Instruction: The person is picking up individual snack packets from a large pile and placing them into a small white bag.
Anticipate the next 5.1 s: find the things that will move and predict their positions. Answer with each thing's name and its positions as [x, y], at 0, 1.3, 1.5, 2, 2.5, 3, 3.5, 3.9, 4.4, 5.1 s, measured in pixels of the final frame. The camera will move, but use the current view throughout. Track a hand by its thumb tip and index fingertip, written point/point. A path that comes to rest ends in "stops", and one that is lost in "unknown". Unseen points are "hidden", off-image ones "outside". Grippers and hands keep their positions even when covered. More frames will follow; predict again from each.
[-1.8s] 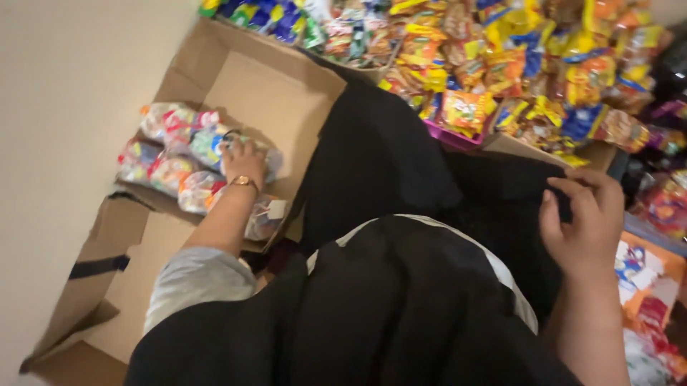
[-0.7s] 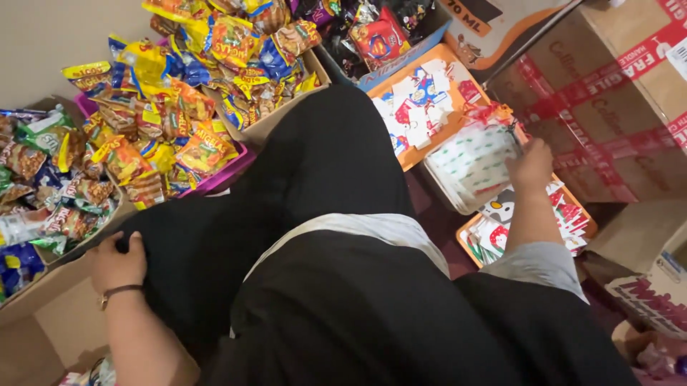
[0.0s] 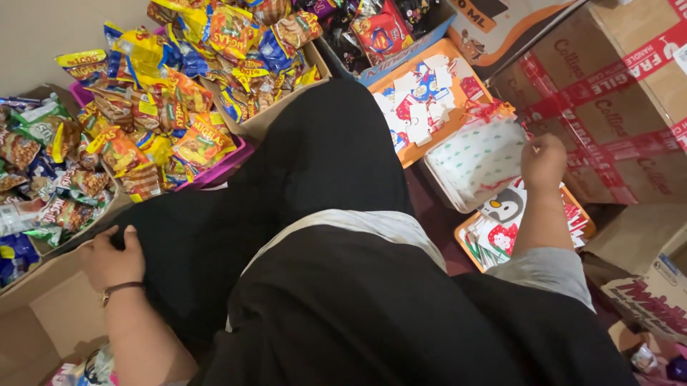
white drawstring bag with green print: [480, 161] [284, 118] [258, 119] [245, 131] [239, 131] [232, 151] [199, 204] [224, 206] [221, 178] [217, 173]
black snack packet: hidden hidden hidden outside outside [243, 130] [209, 205] [214, 201] [219, 197] [210, 172]
left hand: [127, 228]/[115, 228] [276, 161]/[267, 137] [245, 158]/[241, 133] [217, 155]/[214, 121] [212, 150]/[213, 113] [223, 172]/[211, 130] [211, 224]/[195, 173] [248, 243]/[247, 192] [219, 214]/[202, 166] [194, 191]/[199, 153]
right hand: [533, 144]/[530, 143] [289, 168]/[291, 165] [277, 106]/[281, 105] outside outside [259, 151]/[257, 115] [229, 211]/[228, 203] [237, 221]/[223, 217] [219, 209]/[206, 194] [228, 68]/[207, 31]

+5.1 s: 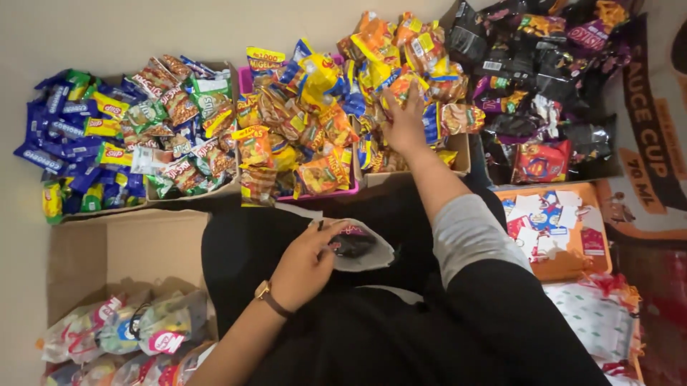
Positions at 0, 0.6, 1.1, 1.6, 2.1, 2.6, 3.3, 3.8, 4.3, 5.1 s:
white drawstring bag with green print: [357, 247] [359, 242] [359, 265] [358, 291] [365, 306] [352, 320] [328, 303] [313, 268] [301, 230] [288, 214]
orange and yellow snack packet: [404, 90] [433, 112] [369, 274] [351, 303] [368, 326] [344, 330] [343, 309] [325, 271] [312, 233] [298, 218]
left hand: [329, 252]/[351, 221] [331, 248]/[348, 220] [339, 281]/[353, 240] [347, 327]/[343, 273] [358, 315]/[353, 277] [335, 329]/[339, 313] [319, 321]/[333, 292] [293, 288]/[314, 263] [244, 195]/[245, 181] [205, 160]/[191, 142]
right hand: [386, 126]/[388, 90] [431, 119]/[447, 100] [388, 287]/[365, 265] [350, 318]/[341, 290] [376, 350]/[356, 317] [359, 347]/[352, 323] [365, 315]/[350, 293] [344, 280]/[333, 243] [331, 241]/[320, 207] [316, 231]/[304, 193]

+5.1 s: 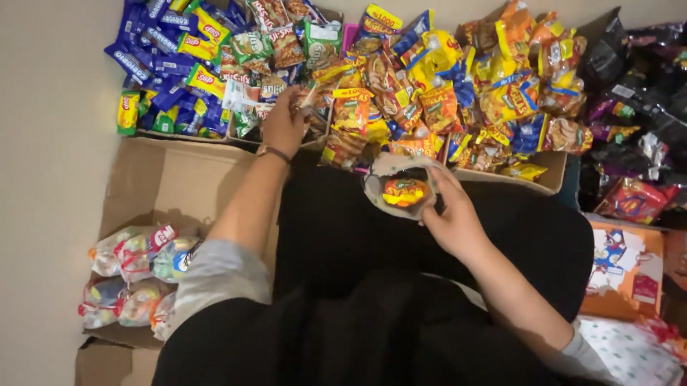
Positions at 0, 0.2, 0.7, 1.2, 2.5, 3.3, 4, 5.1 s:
white drawstring bag with green print: [401, 186] [400, 193] [406, 243] [411, 258] [252, 150] [275, 176] [335, 280] [340, 268]
orange and yellow snack packet: [405, 192] [404, 198] [422, 259] [422, 271] [260, 161] [287, 177] [342, 287] [355, 275]
brown and white snack packet: [307, 101] [324, 135] [405, 256] [401, 253] [243, 156] [269, 185] [319, 292] [331, 276]
blue snack bar packet: hidden hidden hidden hidden [211, 102] [189, 124] [319, 285] [359, 256]
left hand: [305, 109]/[296, 87] [323, 148]/[308, 123] [396, 266]/[401, 252] [394, 258]/[397, 245] [228, 115]/[225, 108] [180, 138]/[162, 129] [306, 281]/[313, 282] [300, 276]/[303, 263]
right hand: [426, 209]/[427, 169] [428, 215]/[429, 174] [430, 277]/[427, 235] [430, 289]/[430, 252] [285, 164]/[262, 116] [301, 174]/[286, 143] [363, 289]/[348, 243] [378, 260]/[360, 248]

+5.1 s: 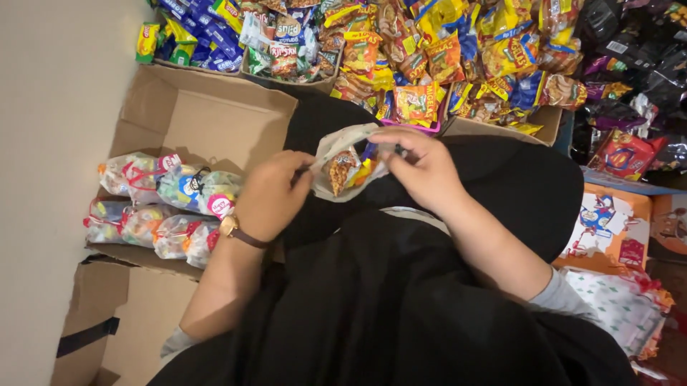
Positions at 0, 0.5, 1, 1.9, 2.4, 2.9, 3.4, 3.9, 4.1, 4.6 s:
white drawstring bag with green print: [349, 164] [343, 174] [345, 163] [361, 177] [445, 205] [504, 190] [522, 177] [514, 185] [512, 186] [502, 192]
brown and white snack packet: [340, 170] [325, 164] hidden hidden hidden hidden hidden hidden hidden hidden
red and white gift tag: hidden hidden hidden hidden hidden hidden [547, 234] [566, 224] [584, 225] [631, 212]
left hand: [311, 172]/[314, 161] [296, 148]/[276, 175] [329, 183]/[316, 119] [329, 166]/[337, 160] [422, 182]/[438, 173] [470, 175]/[488, 175] [490, 170]/[508, 167] [487, 173]/[501, 168] [483, 176]/[498, 170] [473, 179]/[487, 175]
right hand: [386, 157]/[371, 138] [396, 151]/[399, 140] [408, 144]/[394, 129] [402, 171]/[396, 165] [496, 211]/[494, 212] [657, 216]/[652, 210] [542, 233]/[559, 241] [589, 222]/[579, 226] [606, 227]/[608, 223] [653, 209]/[669, 194]

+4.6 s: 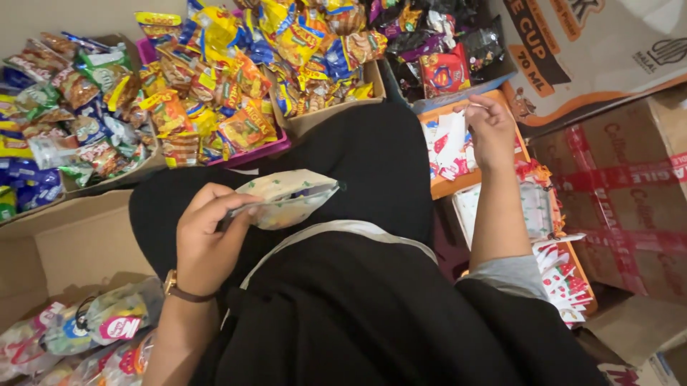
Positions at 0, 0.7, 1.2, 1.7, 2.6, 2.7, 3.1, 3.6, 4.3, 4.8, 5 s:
white drawstring bag with green print: [288, 199] [248, 213] [232, 220] [249, 218] [281, 209] [280, 204] [256, 186] [230, 233] [260, 247] [272, 244] [262, 243]
red and white gift tag: [455, 127] [369, 139] [316, 191] [310, 188] [332, 203] [329, 184] [320, 172] hidden hidden hidden hidden
left hand: [254, 204]/[259, 195] [211, 217]/[214, 208] [199, 222]/[201, 214] [216, 225]/[217, 217] [194, 232]/[197, 228] [178, 233]/[183, 232] [130, 221]/[147, 230] [271, 238]/[285, 250] [246, 222]/[262, 213] [270, 241]/[247, 164] [279, 257]/[254, 172]
right hand: [468, 116]/[472, 96] [370, 133]/[374, 110] [318, 169]/[302, 142] [307, 187]/[297, 176] [371, 136]/[380, 126] [384, 122]/[394, 111] [388, 111]/[398, 105] [286, 208]/[284, 181] [272, 233]/[272, 235] [278, 235]/[280, 241] [284, 238]/[282, 245]

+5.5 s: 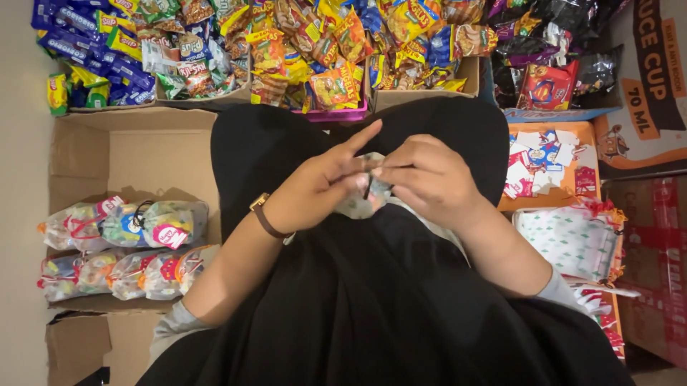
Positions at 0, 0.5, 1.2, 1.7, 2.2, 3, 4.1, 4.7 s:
white drawstring bag with green print: [365, 190] [373, 195] [367, 184] [366, 192] [379, 196] [337, 184] [197, 226] [202, 232]
red and white gift tag: hidden hidden hidden hidden hidden [355, 197] [207, 216] [212, 215]
left hand: [367, 178]/[384, 134] [378, 189]/[396, 152] [309, 113]/[308, 98] [354, 177]/[338, 195] [375, 201]/[384, 168] [330, 178]/[325, 143] [205, 230]/[184, 215] [183, 214]/[145, 206]
right hand: [385, 176]/[376, 174] [396, 180]/[386, 183] [424, 204]/[407, 207] [391, 186]/[369, 192] [373, 154]/[379, 87] [364, 219]/[354, 121] [358, 142]/[348, 110] [454, 112]/[458, 86]

